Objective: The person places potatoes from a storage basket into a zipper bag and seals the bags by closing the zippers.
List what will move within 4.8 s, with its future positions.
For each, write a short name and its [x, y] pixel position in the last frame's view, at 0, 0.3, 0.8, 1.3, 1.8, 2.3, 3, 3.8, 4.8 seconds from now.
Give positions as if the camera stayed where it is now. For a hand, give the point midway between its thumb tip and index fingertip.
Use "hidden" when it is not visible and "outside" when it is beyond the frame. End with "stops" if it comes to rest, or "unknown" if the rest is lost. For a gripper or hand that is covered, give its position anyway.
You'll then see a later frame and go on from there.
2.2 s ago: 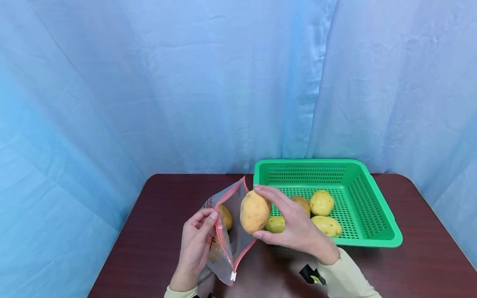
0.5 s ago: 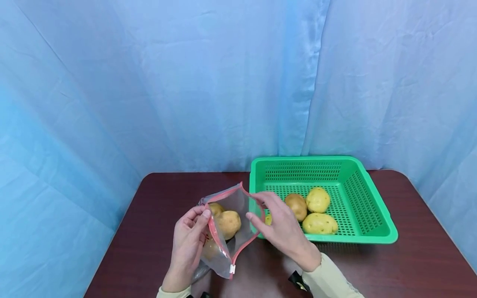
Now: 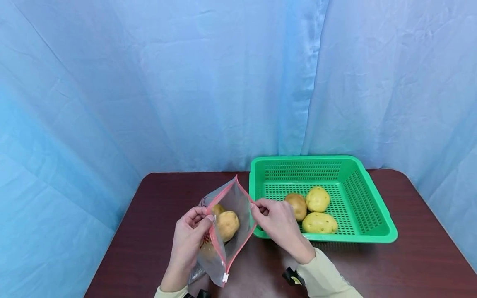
yellow potato with dark spots: [276, 223] [276, 223] [276, 223] [276, 223] [276, 223] [276, 223] [276, 223] [274, 221] [280, 206]
right hand: [256, 208] [256, 206] [271, 204] [290, 202] [290, 205] [279, 209] [273, 214] [274, 220] [280, 204]

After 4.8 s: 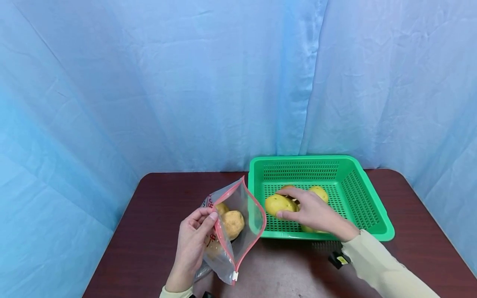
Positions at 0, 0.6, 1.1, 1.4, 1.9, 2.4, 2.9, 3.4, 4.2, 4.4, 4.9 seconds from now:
clear zipper bag with pink seal: [230, 232] [229, 232] [228, 232] [228, 232] [225, 232] [221, 233] [219, 232] [223, 231] [217, 218] [215, 217] [226, 219]
light tan potato: [233, 223] [233, 223] [233, 223] [233, 223] [233, 223] [233, 223] [233, 223] [233, 223] [213, 214] [207, 213] [218, 214]
yellow potato with dark spots: [279, 205] [280, 203] [260, 206] [249, 209] [236, 218] [231, 224] [228, 232] [230, 244] [219, 244] [214, 245] [218, 245]
left hand: [220, 213] [220, 212] [218, 210] [218, 209] [215, 208] [209, 206] [207, 205] [202, 204] [195, 204] [186, 203] [212, 202]
right hand: [279, 204] [281, 199] [265, 202] [254, 206] [238, 216] [232, 223] [227, 232] [247, 211] [234, 197] [243, 194] [253, 202]

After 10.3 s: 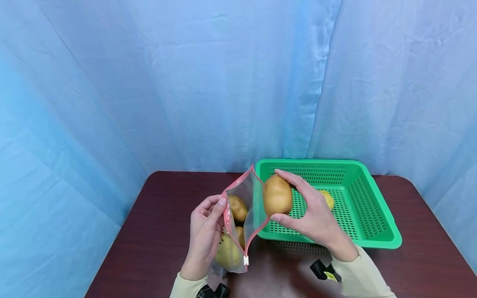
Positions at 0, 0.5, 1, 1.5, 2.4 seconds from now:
brown potato: [277, 197] [254, 205] [244, 213] [238, 203] [238, 203]
right hand: [277, 194] [254, 202] [247, 206] [274, 201] [290, 190]

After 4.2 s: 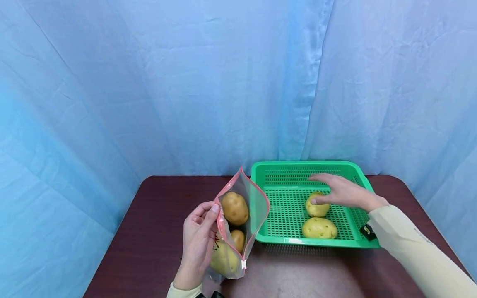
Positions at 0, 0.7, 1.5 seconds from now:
right hand: [312, 189] [310, 196] [311, 200]

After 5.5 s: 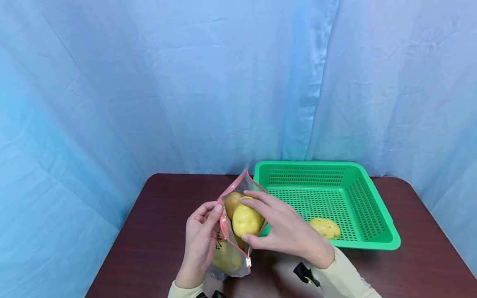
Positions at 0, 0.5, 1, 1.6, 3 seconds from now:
plump pale yellow potato: [247, 220] [245, 229] [244, 235] stops
right hand: [245, 218] [244, 224] [249, 217] [293, 213] [320, 208]

